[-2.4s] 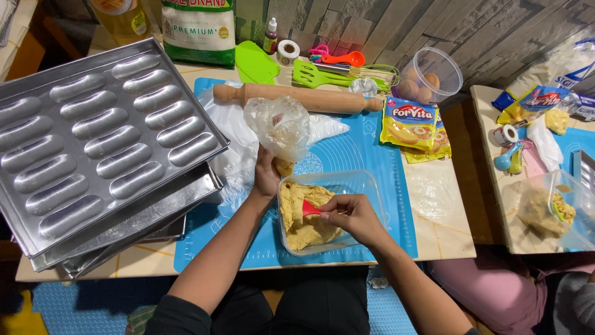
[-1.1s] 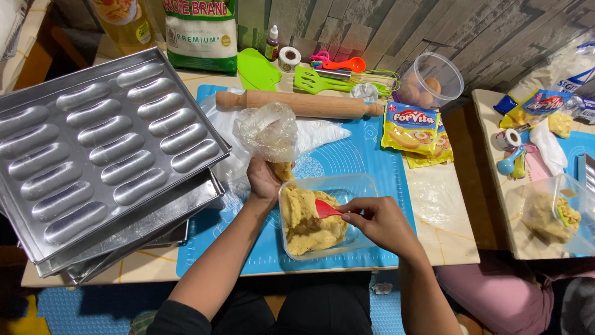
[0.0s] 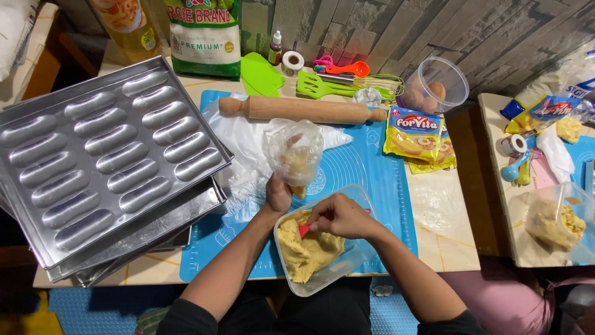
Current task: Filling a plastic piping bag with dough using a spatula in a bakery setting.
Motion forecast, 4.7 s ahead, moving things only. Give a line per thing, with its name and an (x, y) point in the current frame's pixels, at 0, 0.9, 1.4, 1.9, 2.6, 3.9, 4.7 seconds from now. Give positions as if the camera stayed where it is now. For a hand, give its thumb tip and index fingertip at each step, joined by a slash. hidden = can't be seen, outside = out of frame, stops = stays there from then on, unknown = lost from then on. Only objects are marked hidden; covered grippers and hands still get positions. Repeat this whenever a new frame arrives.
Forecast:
clear plastic piping bag: (294, 154) (261, 129) (262, 132) (257, 130) (262, 135) stops
red silicone spatula: (309, 228) (322, 193) (338, 189) (337, 198) (309, 202) (325, 175) (345, 193)
clear rectangular tub of dough: (324, 242) (327, 212) (330, 209) (325, 205) stops
left hand: (284, 168)/(299, 175) (250, 144)/(270, 134) (251, 143)/(269, 132) (244, 139)/(263, 130) (251, 139)/(264, 125) (245, 139)/(260, 125) (253, 144)/(263, 128)
right hand: (309, 229)/(309, 229) (327, 197)/(324, 196) (341, 193)/(340, 193) (347, 201)/(341, 198) (311, 202)/(313, 205) (345, 174)/(325, 179) (288, 225)/(313, 205)

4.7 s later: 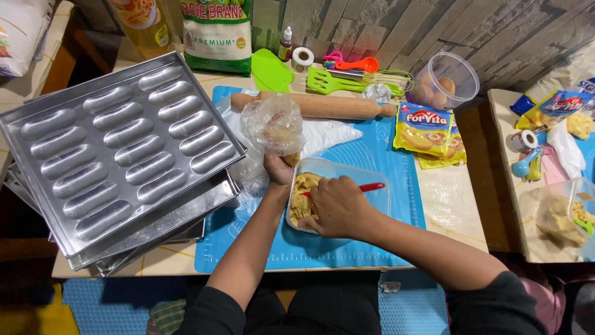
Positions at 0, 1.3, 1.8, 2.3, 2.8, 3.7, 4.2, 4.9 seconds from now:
clear plastic piping bag: (275, 128) (282, 133) (296, 141) (304, 136) (305, 134) (272, 129) (275, 129) (292, 146)
red silicone spatula: (358, 188) hidden (365, 128) (416, 101) (375, 75) (365, 179) (341, 151) (406, 166)
left hand: (266, 139)/(276, 123) (281, 128)/(288, 112) (303, 147)/(297, 123) (329, 159)/(312, 122) (318, 150)/(304, 122) (269, 143)/(268, 125) (284, 147)/(270, 112) (310, 168)/(295, 131)
right hand: (302, 219)/(326, 200) (402, 149)/(399, 160) (350, 115)/(365, 132) (328, 120)/(357, 133) (306, 130)/(326, 127) (373, 186)/(358, 173) (373, 157)/(349, 150) (357, 170)/(328, 170)

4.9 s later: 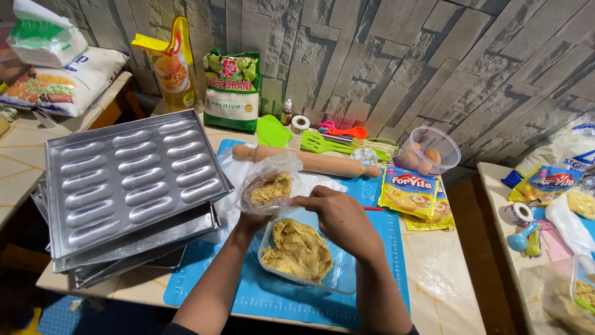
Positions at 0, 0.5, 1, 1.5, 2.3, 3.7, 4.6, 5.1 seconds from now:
clear plastic piping bag: (270, 184) (259, 179) (271, 166) (267, 150) (272, 166) (271, 155) (268, 151) (270, 149)
red silicone spatula: (366, 208) (352, 230) (331, 237) (331, 237) (331, 237) (323, 232) stops
left hand: (283, 205)/(276, 173) (260, 191)/(260, 165) (280, 173)/(276, 154) (242, 117)/(244, 116) (241, 128)/(248, 121) (248, 104)/(251, 96) (246, 103)/(247, 97) (248, 92)/(254, 83)
right hand: (316, 204)/(289, 202) (356, 230)/(345, 224) (302, 183)/(300, 182) (307, 137)/(298, 138) (330, 137)/(328, 138) (310, 228)/(310, 236) (314, 237)/(304, 233) (276, 153)/(279, 139)

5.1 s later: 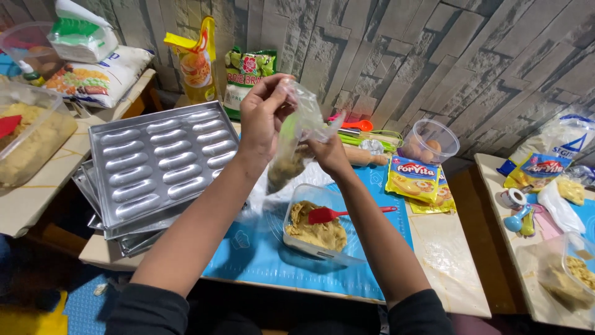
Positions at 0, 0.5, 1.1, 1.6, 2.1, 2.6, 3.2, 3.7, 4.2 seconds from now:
clear plastic piping bag: (297, 136) (348, 118) (377, 118) (391, 134) (386, 146) (395, 140) (380, 139) (369, 97) (384, 129)
left hand: (285, 84)/(289, 76) (334, 174)/(316, 132) (353, 163)/(344, 128) (342, 175)/(338, 150) (335, 189)/(345, 166) (356, 168)/(350, 144) (366, 149)/(368, 150) (366, 103)/(364, 100) (370, 118)/(372, 125)
right hand: (299, 142)/(301, 130) (349, 112)/(344, 114) (392, 130)/(389, 115) (383, 134)/(375, 144) (374, 145)/(372, 155) (413, 134)/(394, 118) (392, 137)/(377, 133) (340, 156)/(348, 134) (341, 157)/(349, 154)

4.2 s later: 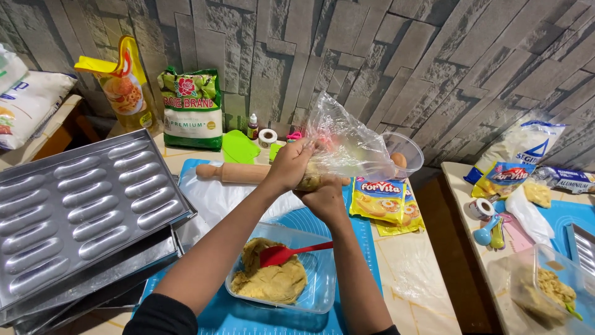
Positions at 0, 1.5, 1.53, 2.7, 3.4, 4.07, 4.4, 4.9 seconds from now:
clear plastic piping bag: (333, 154) (355, 150) (355, 150) (358, 168) (243, 158) (234, 169) (244, 174) (242, 177)
red silicone spatula: (295, 251) (295, 251) (295, 251) (295, 251) (295, 251) (295, 251) (295, 251) (331, 281)
clear rectangular tub of dough: (281, 268) (281, 268) (281, 268) (281, 268) (281, 268) (281, 268) (281, 268) (319, 270)
left hand: (314, 144)/(319, 150) (338, 202)/(318, 167) (337, 202)/(321, 170) (325, 218)/(324, 209) (251, 205)/(238, 194) (243, 210)/(236, 202) (249, 215)/(240, 203) (247, 216)/(239, 206)
right hand: (289, 187)/(298, 182) (355, 161)/(345, 162) (354, 161)/(344, 161) (359, 156)/(333, 149) (337, 215)/(341, 224) (330, 274)/(328, 274) (340, 260)/(343, 232) (366, 292)/(360, 268)

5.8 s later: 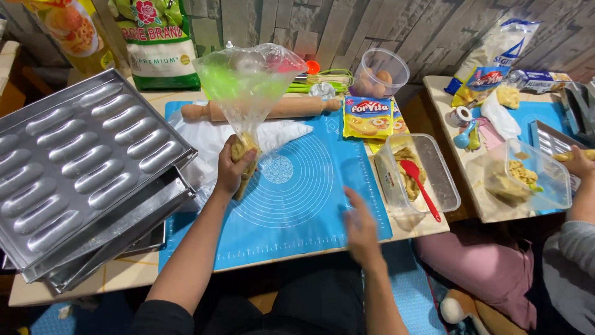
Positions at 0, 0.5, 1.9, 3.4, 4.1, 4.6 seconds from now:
clear plastic piping bag: (245, 110) (248, 108) (289, 112) (314, 124) (278, 74) (277, 88)
left hand: (255, 148)/(249, 141) (249, 144)/(252, 134) (291, 161)/(277, 141) (310, 147)/(299, 169) (278, 83)/(289, 83) (291, 107)/(308, 108)
right hand: (345, 209)/(343, 191) (332, 198)/(336, 208) (271, 115)/(250, 114) (318, 105)/(288, 107) (281, 146)/(283, 128) (281, 148)/(281, 133)

